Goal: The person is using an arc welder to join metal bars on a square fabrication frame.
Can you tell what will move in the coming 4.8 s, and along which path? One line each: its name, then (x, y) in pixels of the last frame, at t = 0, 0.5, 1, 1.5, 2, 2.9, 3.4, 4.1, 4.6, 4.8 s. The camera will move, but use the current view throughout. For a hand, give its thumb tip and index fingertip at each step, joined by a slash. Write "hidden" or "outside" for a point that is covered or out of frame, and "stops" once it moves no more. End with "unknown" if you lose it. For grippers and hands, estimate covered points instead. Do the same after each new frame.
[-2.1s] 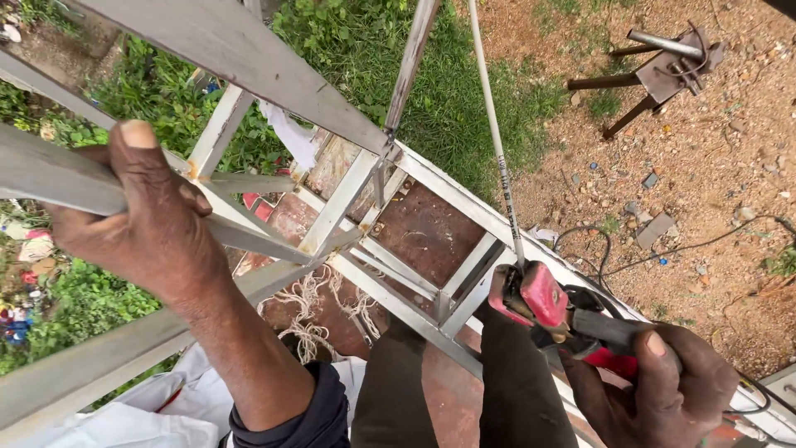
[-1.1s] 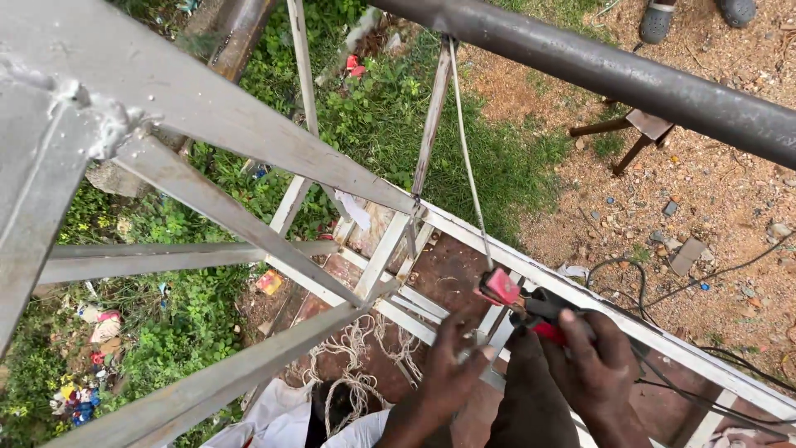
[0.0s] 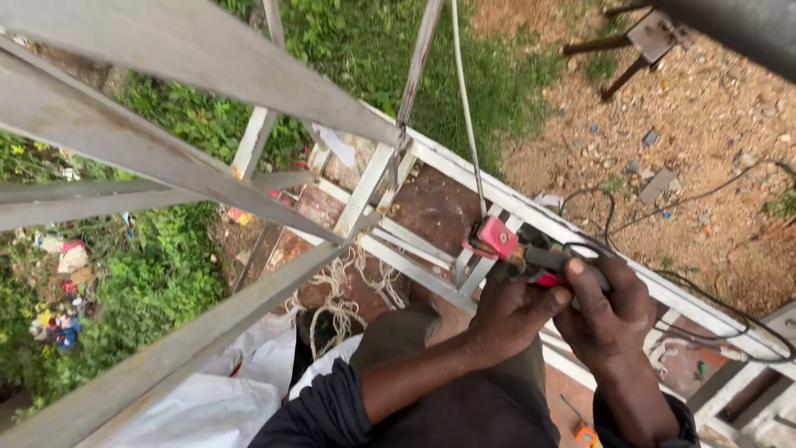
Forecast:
red and black electrode holder with welding rod: (516, 250) (512, 259) (517, 262) (509, 247) (506, 239) (513, 239) (523, 245) (521, 232) (528, 228) (531, 229)
left hand: (567, 292)/(568, 281) (560, 297)/(558, 300) (570, 304)/(569, 301) (555, 285)/(564, 277) (550, 277)/(562, 269) (559, 281)/(564, 265) (567, 289)/(561, 265) (562, 277)/(565, 261) (571, 275)/(568, 265) (574, 278)/(574, 260)
right hand: (560, 281)/(574, 265) (556, 288)/(564, 268) (560, 296)/(561, 280) (557, 279)/(555, 259) (552, 270)/(551, 249) (556, 272)/(564, 250) (555, 280)/(579, 250) (547, 271)/(575, 238) (556, 267)/(587, 233) (558, 269)/(589, 234)

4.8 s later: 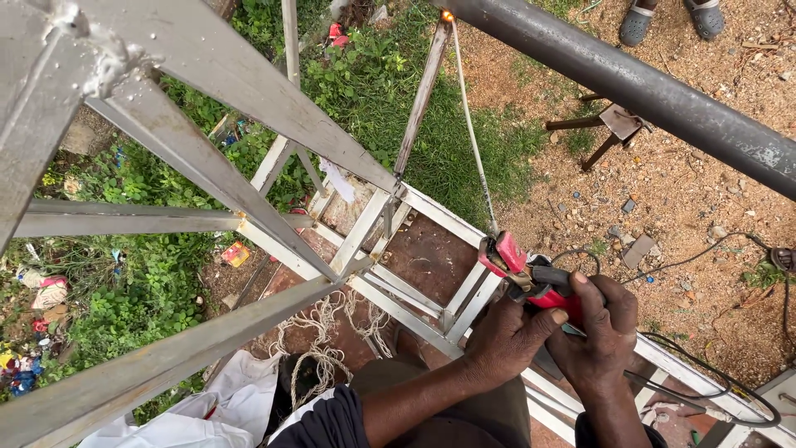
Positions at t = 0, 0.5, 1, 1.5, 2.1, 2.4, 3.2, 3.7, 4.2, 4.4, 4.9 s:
left hand: (563, 315)/(563, 300) (559, 313)/(557, 293) (559, 309)/(559, 288) (567, 315)/(564, 289) (559, 313)/(558, 293) (555, 306)/(556, 292) (558, 313)/(555, 288) (552, 300)/(548, 287) (556, 302)/(554, 282) (558, 304)/(555, 285) (559, 306)/(560, 286)
right hand: (549, 309)/(576, 276) (545, 306)/(571, 274) (545, 301)/(575, 267) (549, 304)/(583, 272) (543, 304)/(571, 270) (538, 297)/(569, 266) (544, 303)/(570, 273) (540, 296)/(564, 261) (534, 294)/(569, 263) stops

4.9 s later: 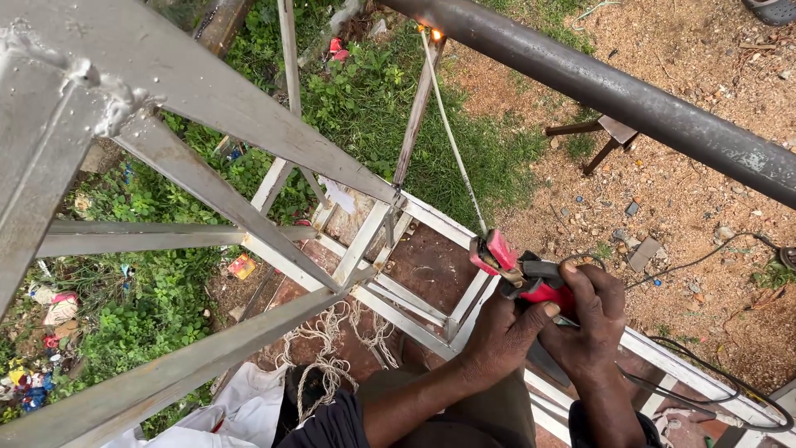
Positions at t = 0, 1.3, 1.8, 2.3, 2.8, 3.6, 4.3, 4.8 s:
left hand: (555, 310)/(556, 291) (551, 305)/(550, 294) (553, 302)/(551, 285) (554, 306)/(553, 291) (553, 298)/(547, 288) (546, 298)/(543, 278) (544, 304)/(541, 289) (544, 297)/(542, 285)

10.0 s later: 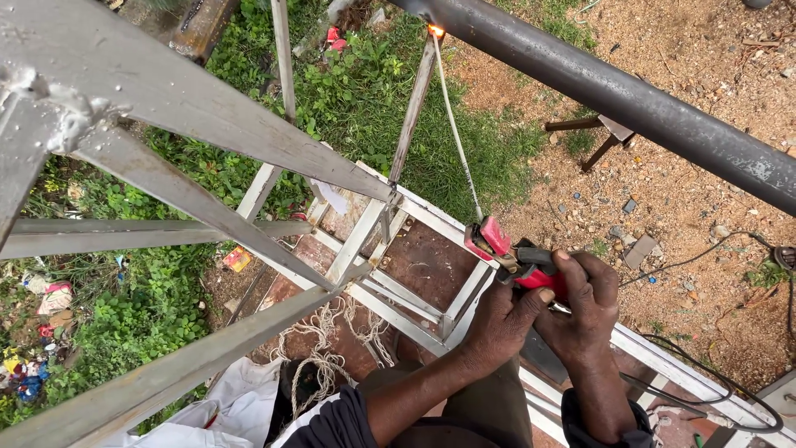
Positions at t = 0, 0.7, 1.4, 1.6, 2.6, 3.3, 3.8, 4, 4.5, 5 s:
red and black electrode holder with welding rod: (510, 254) (519, 257) (487, 259) (489, 260) (498, 258) (507, 257) stops
left hand: (550, 293)/(547, 280) (555, 298)/(555, 287) (515, 291)/(520, 288) (519, 293)/(524, 289) (539, 293)/(540, 283) (545, 292)/(546, 288) stops

